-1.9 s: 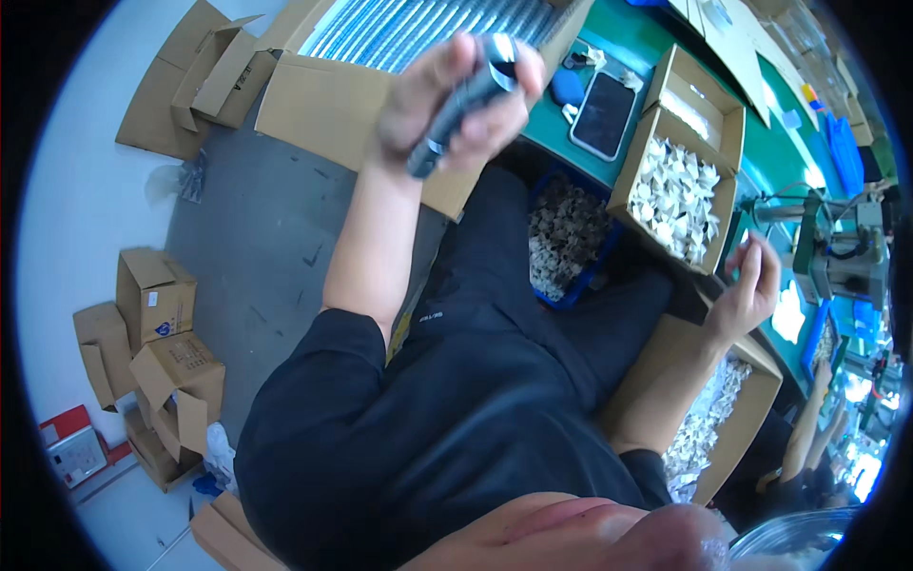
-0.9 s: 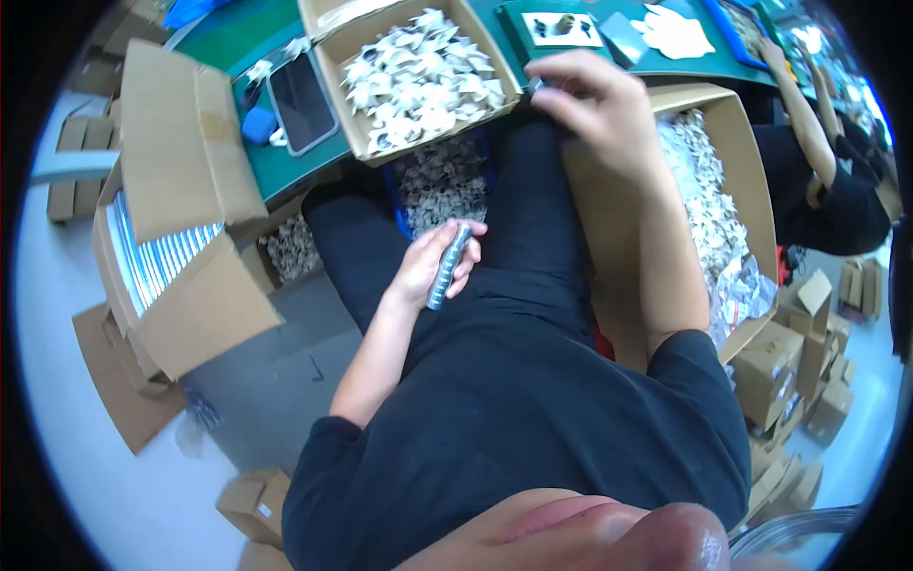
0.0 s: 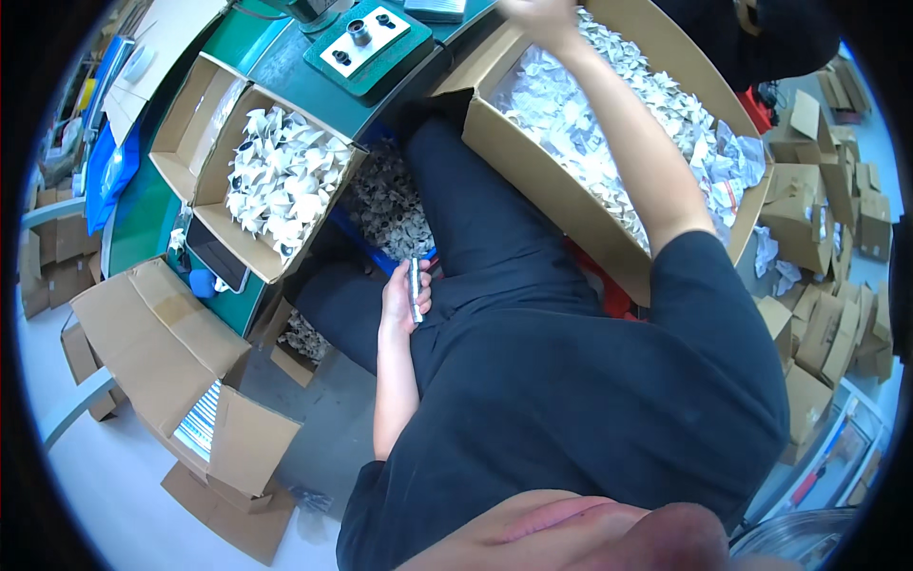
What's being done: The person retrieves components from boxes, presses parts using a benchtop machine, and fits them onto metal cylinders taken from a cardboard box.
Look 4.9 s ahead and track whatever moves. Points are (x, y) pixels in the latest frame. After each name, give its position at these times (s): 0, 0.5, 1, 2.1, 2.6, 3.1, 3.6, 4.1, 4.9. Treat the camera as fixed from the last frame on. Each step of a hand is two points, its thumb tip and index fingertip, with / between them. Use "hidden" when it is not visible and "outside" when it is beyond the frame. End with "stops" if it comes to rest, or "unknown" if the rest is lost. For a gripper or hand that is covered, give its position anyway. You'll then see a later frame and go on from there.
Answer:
stack of metal rings: (415, 290) (417, 282) (417, 280) (413, 278) (418, 277) (417, 274) (430, 269) (422, 266) (420, 255)
white plastic impeller: hidden (624, 45) (397, 8) (392, 12) (388, 12) (404, 7) outside hidden hidden
left hand: (405, 260)/(426, 264) (403, 256)/(424, 258) (404, 251)/(425, 253) (398, 251)/(419, 252) (402, 250)/(423, 251) (396, 254)/(415, 251) (414, 250)/(430, 250) (409, 242)/(430, 254) (404, 224)/(434, 238)
right hand: outside (622, 47)/(621, 36) outside (390, 1)/(389, 3) (387, 6)/(391, 8) outside (390, 15)/(392, 1) (405, 218)/(381, 205) (423, 234)/(409, 220)

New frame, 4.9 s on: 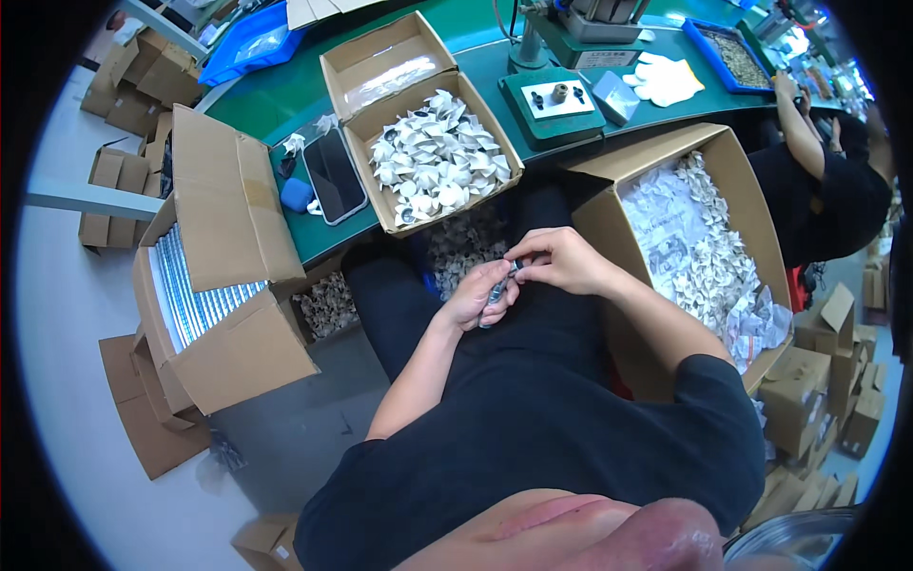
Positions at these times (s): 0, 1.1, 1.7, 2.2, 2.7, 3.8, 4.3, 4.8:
stack of metal rings: (499, 288) (471, 316) (473, 315) (473, 313) (476, 311) (460, 306) (455, 296) (465, 287)
metal ring: (516, 266) (559, 91) (559, 91) (559, 91) (559, 91) hidden hidden hidden
metal ring: hidden hidden hidden hidden hidden hidden (458, 282) (478, 259)
white plastic impeller: hidden hidden (701, 163) (570, 84) (567, 81) (568, 82) hidden hidden
left hand: (499, 256)/(517, 280) (474, 290)/(490, 301) (479, 283)/(493, 293) (477, 283)/(492, 292) (482, 281)/(495, 291) (458, 272)/(477, 279) (435, 287)/(473, 279) (461, 258)/(499, 260)
right hand: (518, 270)/(512, 254) (689, 126)/(690, 129) (705, 164)/(705, 158) (568, 80)/(565, 79) (562, 79)/(579, 96) (567, 80)/(566, 66) (541, 122)/(555, 102) (489, 267)/(466, 244)

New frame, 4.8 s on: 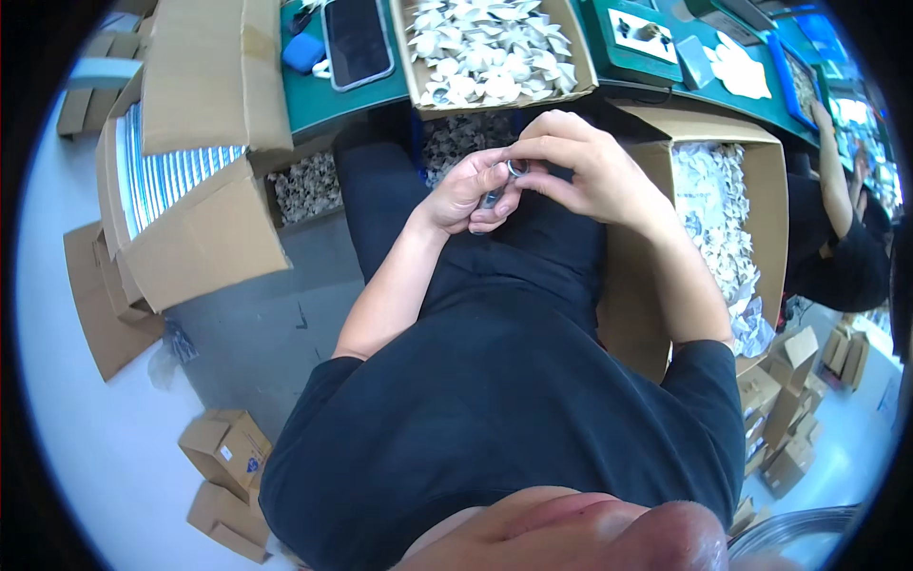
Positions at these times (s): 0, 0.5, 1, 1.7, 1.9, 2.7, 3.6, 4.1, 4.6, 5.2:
stack of metal rings: (492, 194) (465, 249) (463, 233) (470, 231) (472, 230) (475, 222) (472, 234) (504, 193) (516, 200) (457, 226)
metal ring: (515, 167) (592, 84) (647, 29) (647, 29) (647, 29) (647, 29) hidden hidden hidden hidden
white plastic impeller: hidden hidden hidden (764, 159) (752, 140) (655, 29) (678, 30) hidden hidden hidden
left hand: (498, 160)/(537, 175) (470, 209)/(486, 224) (469, 196)/(482, 209) (480, 197)/(491, 209) (481, 196)/(493, 208) (480, 190)/(492, 201) (476, 204)/(497, 220) (502, 164)/(525, 192) (528, 166)/(540, 203) (470, 192)/(476, 217)
right hand: (531, 179)/(514, 145) (644, 25)/(651, 18) (751, 169)/(756, 168) (766, 161)/(772, 156) (712, 53)/(721, 45) (657, 36)/(660, 26) (661, 35)/(681, 20) (579, 113)/(582, 80) (661, 32)/(672, 30) (760, 145)/(760, 149)

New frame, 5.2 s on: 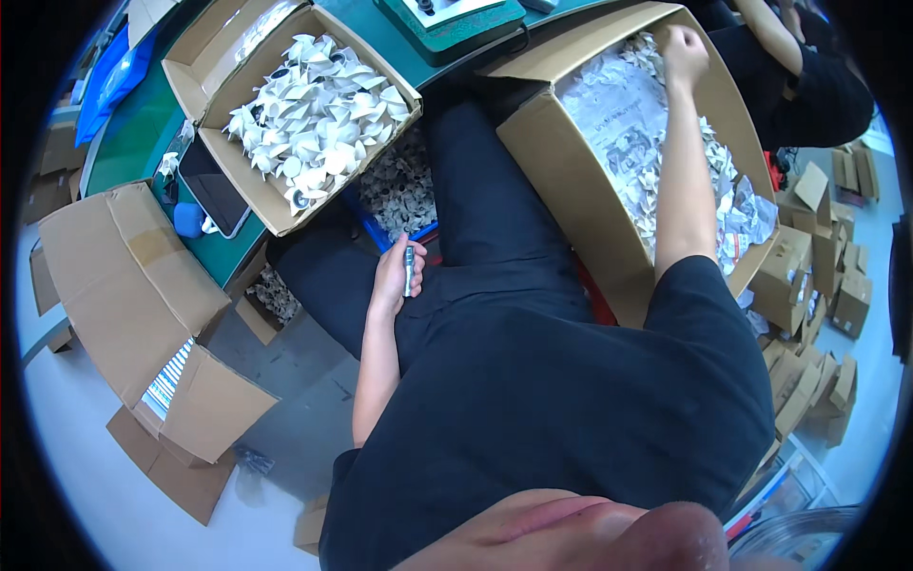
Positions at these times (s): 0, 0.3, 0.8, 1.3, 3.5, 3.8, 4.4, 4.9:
stack of metal rings: (408, 271) (413, 264) (413, 259) (409, 260) (409, 250) (425, 271) (414, 247) (420, 229)
metal ring: hidden hidden hidden hidden (406, 200) outside outside outside
white plastic impeller: hidden (649, 61) outside outside hidden hidden hidden hidden
left hand: (402, 235)/(421, 253) (405, 226)/(425, 243) (405, 222)/(425, 238) (399, 223)/(420, 238) (410, 229)/(445, 232) (424, 245)/(445, 253) (416, 223)/(430, 227) (416, 207)/(431, 211)
right hand: (662, 20)/(665, 24) (648, 58)/(659, 57) outside outside (422, 207)/(409, 181) outside (665, 47)/(667, 52) (636, 57)/(643, 58)

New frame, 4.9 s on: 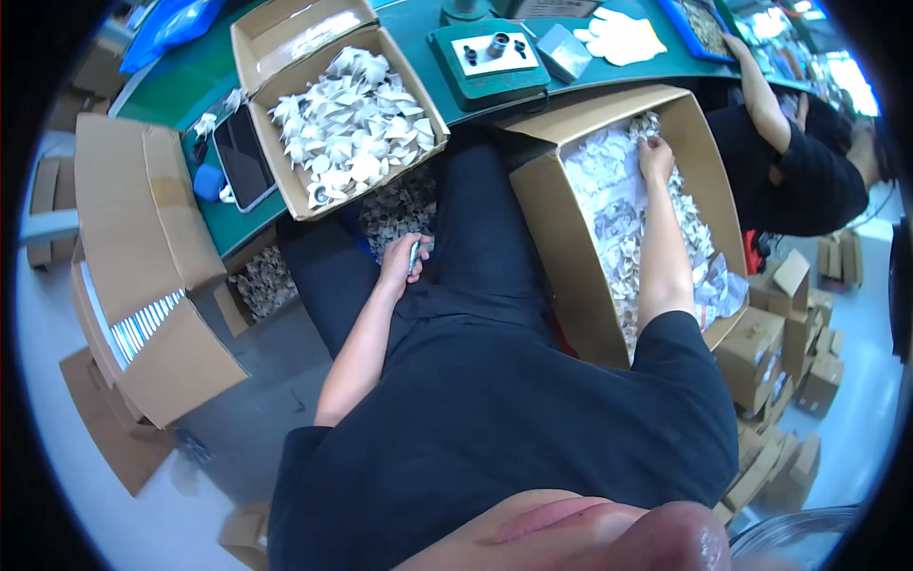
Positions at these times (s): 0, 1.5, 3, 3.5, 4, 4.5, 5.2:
stack of metal rings: (414, 256) (404, 253) (423, 266) (419, 272) (416, 289) hidden hidden
metal ring: hidden hidden hidden (434, 248) (503, 37) stops
white plastic impeller: (649, 140) (509, 40) (448, 66) hidden hidden hidden hidden
left hand: (415, 234)/(427, 241) (399, 232)/(416, 237) (419, 239)/(442, 255) (424, 243)/(456, 267) (428, 262)/(443, 275) (427, 267)/(433, 280) (421, 266)/(426, 277)
right hand: (643, 135)/(649, 138) (514, 46)/(512, 25) (461, 92)/(464, 43) (445, 256)/(433, 232) (495, 40)/(509, 39) (655, 102)/(657, 101) (647, 124)/(654, 127)

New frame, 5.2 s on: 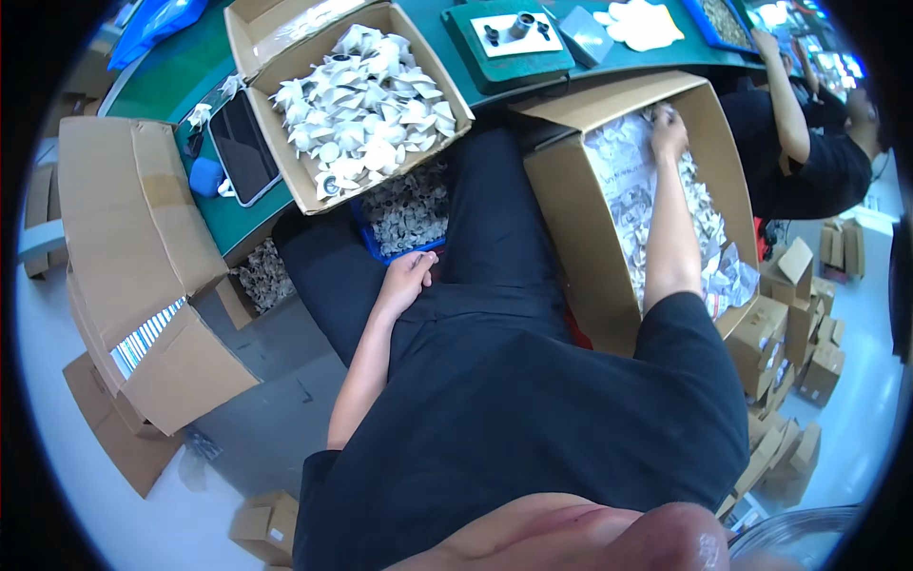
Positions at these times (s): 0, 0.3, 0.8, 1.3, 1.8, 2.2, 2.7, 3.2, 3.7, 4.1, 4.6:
stack of metal rings: hidden hidden hidden hidden hidden hidden (423, 194) (411, 231) (412, 230) (440, 248) (432, 245)
metal ring: hidden hidden hidden hidden hidden hidden hidden hidden hidden (447, 223) (554, 22)
white plastic impeller: (662, 114) (687, 110) (546, 17) (540, 14) (547, 15) (506, 39) (470, 78) (452, 77) (421, 77) hidden hidden
left hand: (433, 254)/(438, 265) (433, 249)/(438, 260) (431, 242)/(439, 252) (438, 238)/(442, 251) (434, 239)/(441, 251) (431, 240)/(438, 250) (416, 176)/(435, 181) (412, 206)/(425, 214) (413, 208)/(425, 216) (439, 224)/(465, 230) (433, 231)/(461, 238)
right hand: (662, 111)/(668, 114) (698, 105)/(691, 98) outside/(539, 4) (538, 5)/(531, 4) (570, 8)/outside (533, 31)/(521, 7) (509, 112)/(482, 110) (464, 74)/(458, 82) (451, 73)/(458, 40) (462, 210)/(455, 202) (529, 16)/(536, 7)

